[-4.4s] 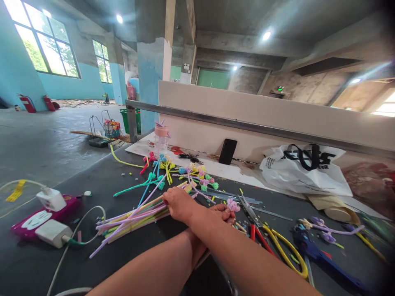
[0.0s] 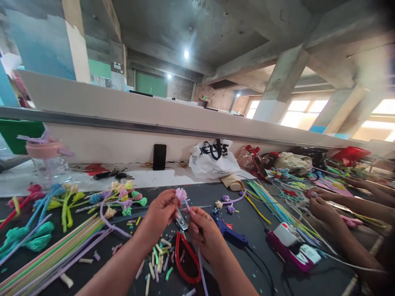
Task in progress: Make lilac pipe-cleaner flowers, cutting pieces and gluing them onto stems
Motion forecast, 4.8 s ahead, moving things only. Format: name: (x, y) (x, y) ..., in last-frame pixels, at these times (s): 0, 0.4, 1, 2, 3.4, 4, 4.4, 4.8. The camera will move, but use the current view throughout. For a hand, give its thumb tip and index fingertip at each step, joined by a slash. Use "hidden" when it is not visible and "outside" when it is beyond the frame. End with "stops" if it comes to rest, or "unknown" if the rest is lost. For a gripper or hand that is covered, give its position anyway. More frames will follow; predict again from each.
lilac pipe-cleaner flower head: (181, 195) (178, 194) (182, 199) (186, 215) (192, 209) (184, 211) (188, 223) (194, 244)
long lilac pipe cleaner: (199, 251) (195, 249) (199, 260) (219, 285) (203, 266) (190, 283) outside (221, 291)
left hand: (182, 199)/(181, 204) (177, 198)/(177, 207) (183, 204)/(184, 211) (184, 218)/(179, 228) (189, 212)/(184, 225) (174, 218)/(176, 223) (174, 230)/(177, 233) (189, 245)/(183, 257)
right hand: (193, 210)/(190, 214) (187, 215)/(186, 216) (185, 217)/(185, 222) (192, 220)/(189, 227) (190, 217)/(189, 220) (182, 222)/(180, 232) (186, 231)/(182, 236) (189, 235)/(192, 238)

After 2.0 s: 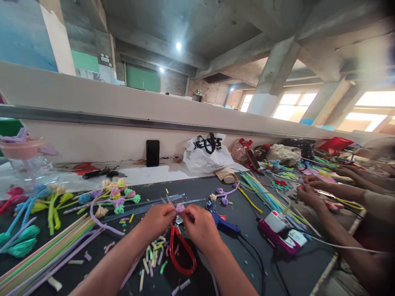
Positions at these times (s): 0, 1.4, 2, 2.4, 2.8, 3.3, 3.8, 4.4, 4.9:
lilac pipe-cleaner flower head: (180, 209) (184, 202) (178, 205) (181, 217) (187, 237) (182, 201) (185, 203) (186, 201) (188, 200)
long lilac pipe cleaner: (212, 274) (196, 258) (184, 274) (203, 286) (213, 280) (183, 270) (202, 269) (194, 267) hidden
left hand: (177, 212)/(173, 222) (182, 206)/(176, 219) (168, 212)/(171, 218) (168, 224)/(171, 227) (181, 238)/(176, 251) (180, 208)/(179, 216) (183, 208)/(184, 218) (183, 209)/(181, 222) (187, 209)/(183, 222)
right hand: (185, 214)/(183, 220) (183, 211)/(182, 214) (176, 216)/(174, 226) (180, 224)/(177, 229) (181, 229)/(185, 231) (183, 208)/(180, 206) unknown

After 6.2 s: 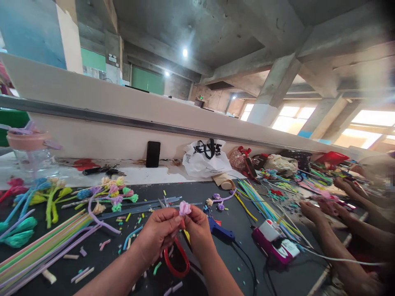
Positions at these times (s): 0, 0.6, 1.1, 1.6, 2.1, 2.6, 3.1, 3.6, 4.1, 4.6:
lilac pipe-cleaner flower head: (185, 209) (182, 203) (179, 204) (176, 205) (177, 219) (179, 239) (177, 203) (175, 206) hidden hidden
long lilac pipe cleaner: (194, 267) (195, 273) (196, 277) (211, 259) (223, 244) (220, 248) (217, 253) (213, 258) (169, 274) (178, 257)
left hand: (184, 218)/(178, 232) (175, 213)/(173, 225) (173, 215)/(174, 223) (167, 213)/(169, 219) (159, 236)/(159, 244) (171, 243)/(168, 250) (173, 209)/(165, 220) (169, 211)/(162, 220) (164, 230)/(155, 235) (168, 207)/(173, 206)
right hand: (181, 216)/(179, 217) (179, 214)/(175, 215) (182, 218)/(176, 219) (179, 219)/(169, 216) (174, 233)/(170, 242) (172, 229)/(179, 231) (175, 215)/(174, 221) (180, 219)/(177, 208) (167, 231)/(171, 226) (180, 215)/(186, 217)

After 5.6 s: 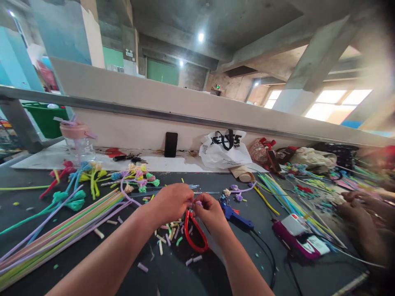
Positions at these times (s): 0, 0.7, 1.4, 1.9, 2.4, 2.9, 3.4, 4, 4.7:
lilac pipe-cleaner flower head: hidden (192, 213) (191, 211) hidden hidden hidden hidden (199, 205) (199, 203)
long lilac pipe cleaner: (207, 234) (193, 222) (182, 212) (194, 181) (181, 185) (183, 183) (185, 187) (185, 193) (186, 190)
left hand: (188, 202)/(190, 207) (184, 209)/(184, 211) (187, 206)/(182, 209) (191, 196)/(203, 192) (194, 200)/(195, 200) (195, 196)/(194, 200) (196, 197)/(195, 202) (198, 200)/(188, 207) (194, 197)/(192, 197)
right hand: (193, 204)/(197, 208) (189, 214)/(189, 214) (188, 214)/(186, 215) (207, 194)/(209, 194) (202, 200)/(202, 198) (200, 199)/(201, 199) (198, 200)/(200, 201) (197, 206)/(194, 204) (215, 191)/(200, 198)

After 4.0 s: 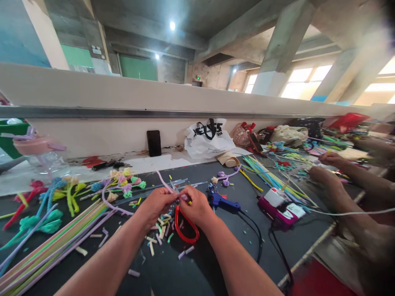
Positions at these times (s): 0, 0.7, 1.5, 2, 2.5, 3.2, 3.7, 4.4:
lilac pipe-cleaner flower head: (184, 197) (182, 196) (184, 191) (197, 186) (195, 185) stops
long lilac pipe cleaner: (169, 188) (168, 185) (175, 188) (184, 188) (199, 171) (199, 173) (199, 172) (195, 174)
left hand: (181, 193)/(173, 201) (176, 191)/(175, 191) (179, 192)/(180, 194) (186, 192)/(188, 190) (189, 189)/(187, 191) (187, 187)/(185, 190) (190, 187)/(189, 191) (186, 193)/(190, 199)
right hand: (183, 198)/(180, 197) (196, 181)/(182, 191) (182, 193)/(180, 194) (192, 187)/(192, 187) (195, 190)/(192, 192) (195, 191)/(191, 193) (195, 190)/(191, 192) (192, 190)/(189, 193)

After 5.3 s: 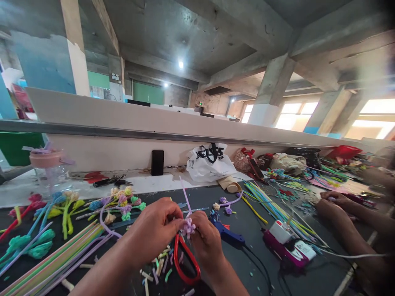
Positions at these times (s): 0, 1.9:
lilac pipe-cleaner flower head: (188, 227) (178, 236)
long lilac pipe cleaner: (186, 200) (174, 224)
left hand: (181, 218)/(180, 225) (171, 226)/(182, 228)
right hand: (190, 226)/(185, 229) (179, 237)/(178, 245)

